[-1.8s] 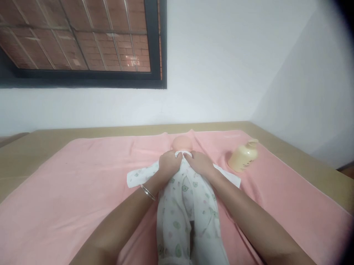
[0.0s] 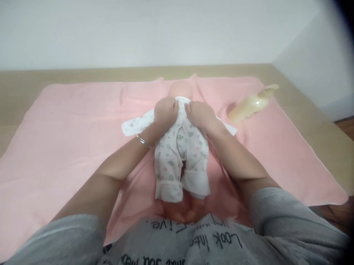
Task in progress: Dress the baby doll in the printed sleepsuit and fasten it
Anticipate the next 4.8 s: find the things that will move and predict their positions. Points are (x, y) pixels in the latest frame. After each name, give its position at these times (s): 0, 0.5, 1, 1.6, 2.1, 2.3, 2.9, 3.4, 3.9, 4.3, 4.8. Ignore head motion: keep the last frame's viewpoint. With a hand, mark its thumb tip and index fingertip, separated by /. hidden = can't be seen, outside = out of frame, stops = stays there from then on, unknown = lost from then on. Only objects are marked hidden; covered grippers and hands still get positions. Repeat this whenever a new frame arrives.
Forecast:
left hand: (176, 101)/(175, 108) (177, 99)/(175, 109) (176, 100)/(174, 109) (175, 102)/(173, 110) (172, 102)/(171, 110) (170, 102)/(169, 110) (168, 103)/(168, 110) (170, 102)/(168, 110) stops
right hand: (186, 103)/(190, 110) (187, 103)/(191, 110) (186, 104)/(191, 110) (186, 104)/(191, 111) (185, 108)/(187, 112) (182, 109)/(186, 112) (182, 105)/(184, 111) (181, 98)/(184, 109) stops

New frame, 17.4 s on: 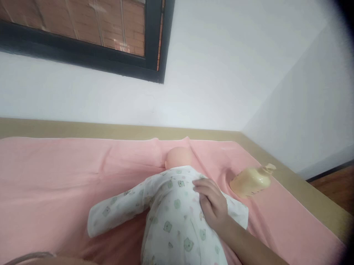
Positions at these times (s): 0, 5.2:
baby doll in white printed sleepsuit: (181, 215) (195, 232)

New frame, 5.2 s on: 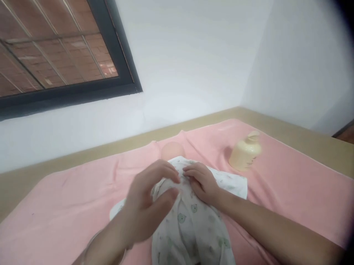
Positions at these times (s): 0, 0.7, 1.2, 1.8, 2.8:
baby doll in white printed sleepsuit: (187, 209) (182, 212) (179, 209) (178, 208) (185, 206)
left hand: (169, 193)/(171, 187) (170, 211)/(146, 186) (173, 213)/(151, 185) (172, 211)/(152, 184) (172, 195)/(147, 168)
right hand: (194, 179)/(185, 176) (178, 211)/(167, 188) (184, 205)/(178, 175) (178, 203)/(167, 174) (175, 194)/(167, 171)

